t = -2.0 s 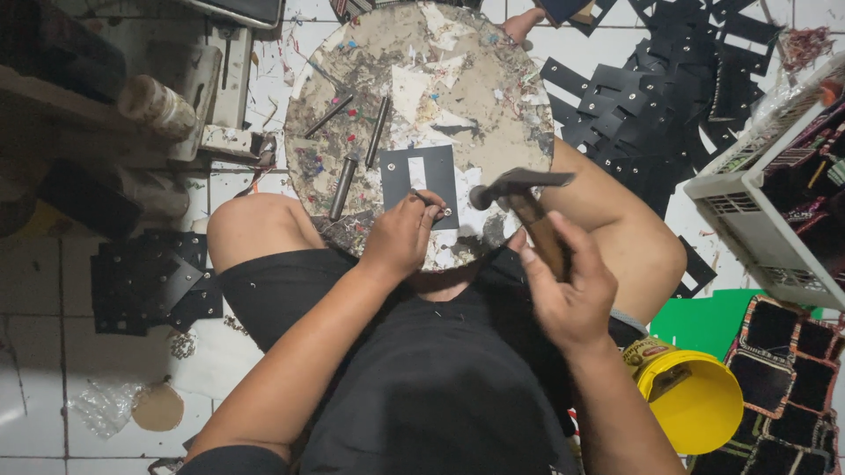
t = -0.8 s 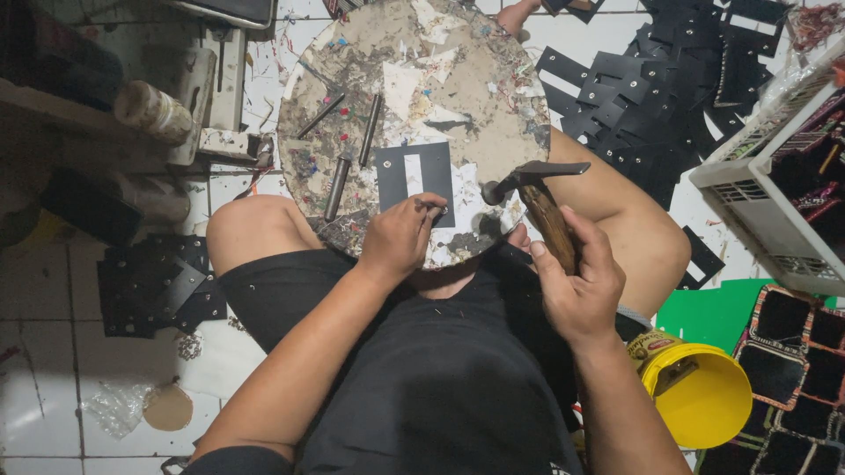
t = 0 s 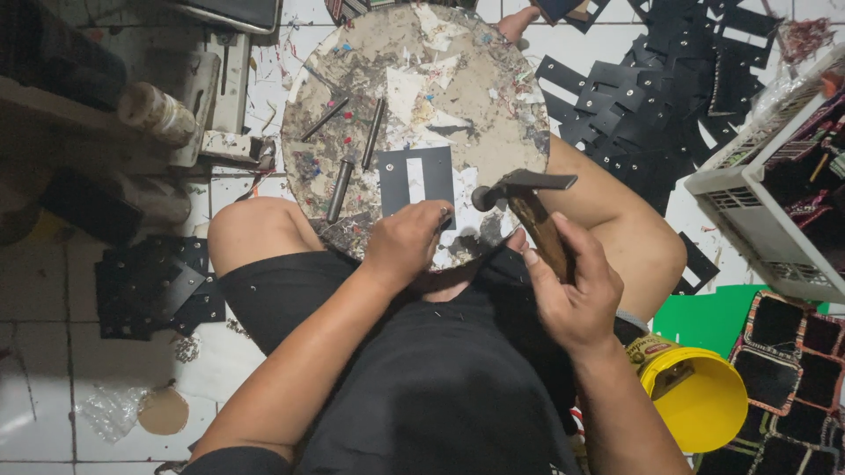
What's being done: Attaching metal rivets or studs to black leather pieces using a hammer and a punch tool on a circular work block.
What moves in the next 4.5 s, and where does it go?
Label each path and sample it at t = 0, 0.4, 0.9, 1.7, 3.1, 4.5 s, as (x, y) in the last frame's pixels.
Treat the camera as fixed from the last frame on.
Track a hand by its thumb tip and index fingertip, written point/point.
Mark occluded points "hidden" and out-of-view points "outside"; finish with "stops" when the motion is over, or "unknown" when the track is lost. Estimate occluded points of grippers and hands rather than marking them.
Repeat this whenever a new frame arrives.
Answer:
wooden-handled hammer: (533, 218) (499, 231) (521, 143) (501, 120) (526, 135) (557, 243)
thin metal pin: (445, 220) (419, 206) (386, 186) (413, 194) stops
thick steel setter punch: (339, 191) (339, 191) (339, 191) (339, 191) (421, 209) (442, 224)
left hand: (440, 219)/(446, 213) (436, 220)/(442, 213) (393, 207)/(391, 199) (399, 214)/(386, 185) (427, 222)/(431, 203) (438, 229)/(444, 216)
right hand: (537, 252)/(564, 217) (504, 261)/(515, 223) (519, 174)/(540, 150) (498, 143)/(519, 128) (516, 155)/(538, 146) (544, 261)/(580, 241)

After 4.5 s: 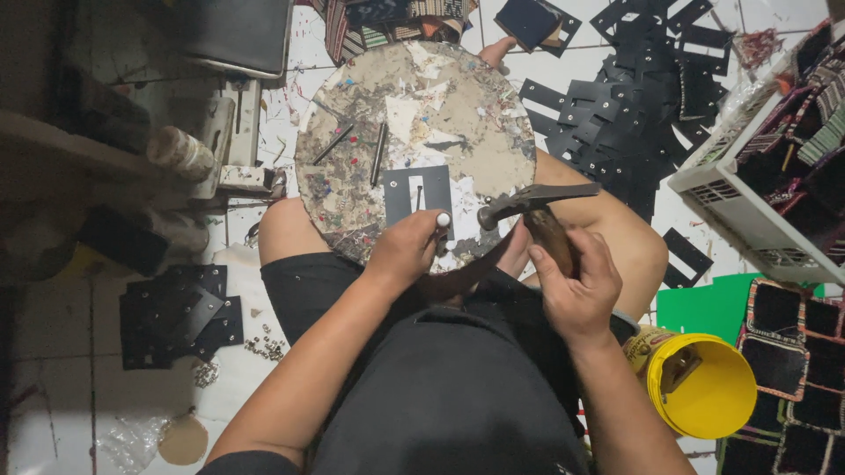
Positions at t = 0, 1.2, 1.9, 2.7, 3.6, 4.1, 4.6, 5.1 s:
wooden-handled hammer: (544, 227) (493, 211) (511, 149) (511, 159) stops
thick steel setter punch: (442, 228) (441, 222) (367, 196) (367, 198) (364, 205) stops
left hand: (439, 233)/(444, 221) (435, 232)/(436, 224) (375, 212)/(357, 211) (376, 214)/(357, 205) (341, 245)/(331, 233) (381, 312)/(394, 300) (231, 386)/(233, 382) (259, 352)/(246, 345)
right hand: (535, 245)/(564, 224) (494, 237)/(506, 202) (504, 169)/(524, 147) (446, 213)/(446, 196) (484, 208)/(486, 201) (376, 321)/(373, 314) (389, 314)/(391, 306) (385, 311)/(389, 307)

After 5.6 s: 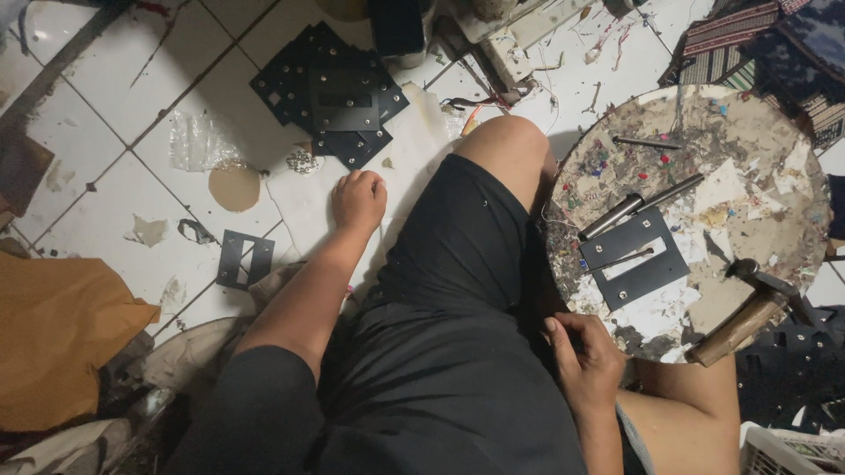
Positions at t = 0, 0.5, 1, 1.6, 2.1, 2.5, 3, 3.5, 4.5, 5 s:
thin metal pin: (622, 260) (622, 260) (622, 260) (622, 260) (622, 260) (622, 260) (622, 260) (622, 260) (622, 260) (649, 254)
thick steel setter punch: (610, 216) (610, 216) (610, 216) (610, 216) (610, 216) (610, 216) (610, 216) (610, 216) (623, 240) (621, 249)
small silver rivet: hidden (388, 163) (571, 292) hidden hidden hidden (667, 266) stops
left hand: (378, 184)/(379, 185) (395, 170)/(395, 171) (568, 304)/(576, 307) (607, 303)/(611, 294) (612, 312)/(642, 286) (615, 310)/(638, 282) (619, 304)/(647, 279) (635, 253)/(642, 198) (635, 284)/(620, 248) (625, 266)/(615, 252)
right hand: (553, 322)/(555, 320) (570, 328)/(570, 326) (587, 326)/(609, 300) (692, 299)/(692, 296) (681, 273)/(686, 266) (689, 268)/(697, 261) (682, 268)/(705, 262) (681, 268)/(705, 261) (670, 272)/(696, 268) (679, 269)/(686, 268)

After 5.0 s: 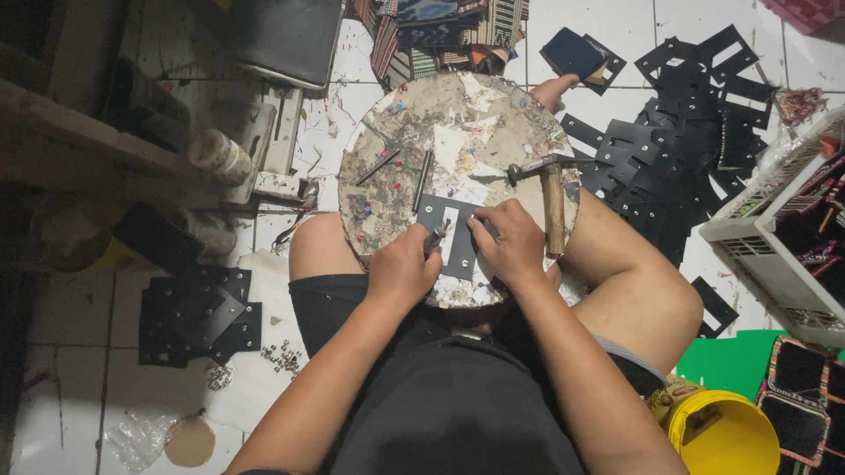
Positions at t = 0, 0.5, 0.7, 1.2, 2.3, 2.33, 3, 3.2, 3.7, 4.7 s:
black slotted leather piece: (448, 235) (448, 235) (448, 235) (453, 239) (460, 248) stops
thin metal pin: (444, 230) (380, 219) (390, 229) stops
thick steel setter punch: (430, 241) (367, 226) (368, 224) (442, 207) (444, 201) (443, 200) (463, 209) (464, 210) (467, 211) (474, 218)
left hand: (438, 252)/(423, 250) (384, 236)/(368, 237) (391, 230)/(371, 234) (450, 221)/(451, 211) (453, 211)/(448, 196) (454, 211)/(450, 195) (468, 216)/(467, 200) (468, 218)/(467, 203) (470, 221)/(469, 204) (471, 225)/(474, 216)
right hand: (472, 219)/(477, 213) (471, 226)/(479, 212) (478, 224)/(479, 216) (466, 232)/(487, 207) (474, 226)/(477, 218) (475, 226)/(478, 217) (477, 228)/(482, 213) (477, 228)/(482, 212) (478, 227)/(483, 212) (538, 228)/(574, 204)

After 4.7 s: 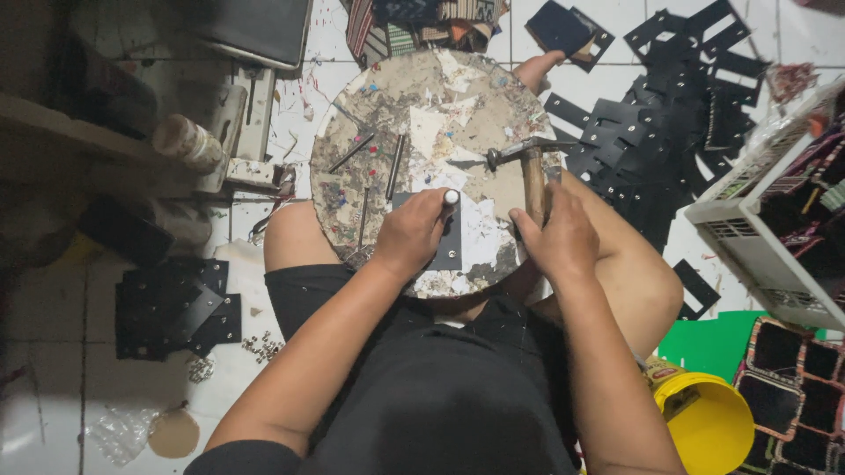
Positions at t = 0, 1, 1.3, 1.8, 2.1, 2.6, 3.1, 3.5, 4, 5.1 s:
wooden-handled hammer: (533, 181) (489, 210) (547, 226) (510, 204) (493, 207) (493, 208) (506, 164) (499, 175) stops
black slotted leather piece: (434, 235) (434, 235) (434, 235) (434, 235) (434, 235) (434, 235) (434, 235) (437, 237) (428, 232) (448, 288)
thick steel setter punch: (449, 203) (451, 200) (455, 198) (453, 200) (454, 199) (454, 199) (433, 194) (431, 193) (390, 181) (374, 209)
left hand: (445, 211)/(448, 201) (440, 214)/(445, 205) (441, 218)/(449, 201) (438, 213)/(447, 202) (439, 218)/(448, 201) (439, 215)/(445, 203) (443, 208)/(434, 203) (441, 203)/(435, 196) (410, 198)/(404, 195) (409, 268)/(415, 254)
right hand: (515, 213)/(552, 187) (486, 245)/(513, 241) (513, 260)/(532, 248) (500, 240)/(521, 242) (483, 242)/(523, 246) (482, 242)/(516, 246) (505, 188)/(527, 185) (448, 228)/(454, 219) (443, 221)/(459, 193) (462, 268)/(476, 243)

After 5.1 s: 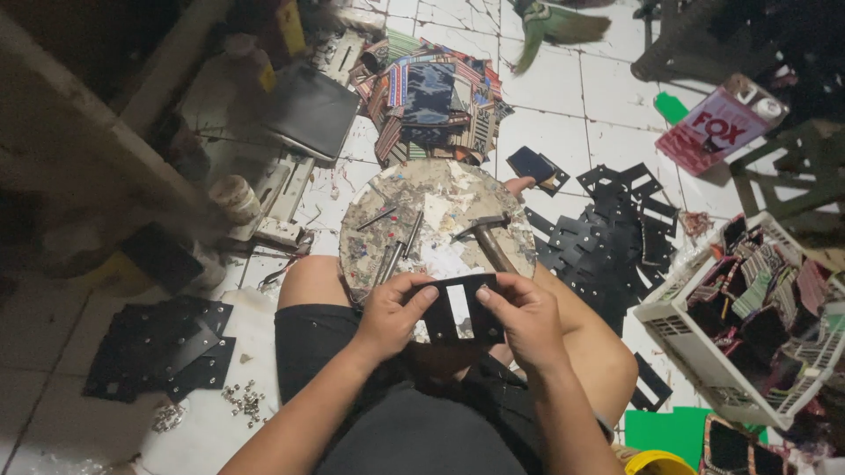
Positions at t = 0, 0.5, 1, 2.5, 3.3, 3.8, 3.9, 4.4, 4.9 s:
black slotted leather piece: (459, 309) (437, 301) (435, 300) (447, 315) (445, 310) (443, 312) (444, 313) (445, 327) (442, 333)
left hand: (431, 288)/(435, 281) (423, 290)/(428, 288) (423, 302)/(432, 288) (430, 298)/(429, 285) (419, 298)/(409, 286) (418, 298)/(407, 288) (417, 301)/(406, 290) (436, 319)/(417, 303) (466, 346)/(463, 332)
right hand: (471, 294)/(482, 277) (461, 300)/(459, 289) (451, 312)/(444, 300) (447, 345)/(466, 299) (461, 345)/(472, 325) (472, 344)/(481, 350) (471, 342)/(481, 349) (461, 348)/(466, 330) (468, 352)/(473, 339)

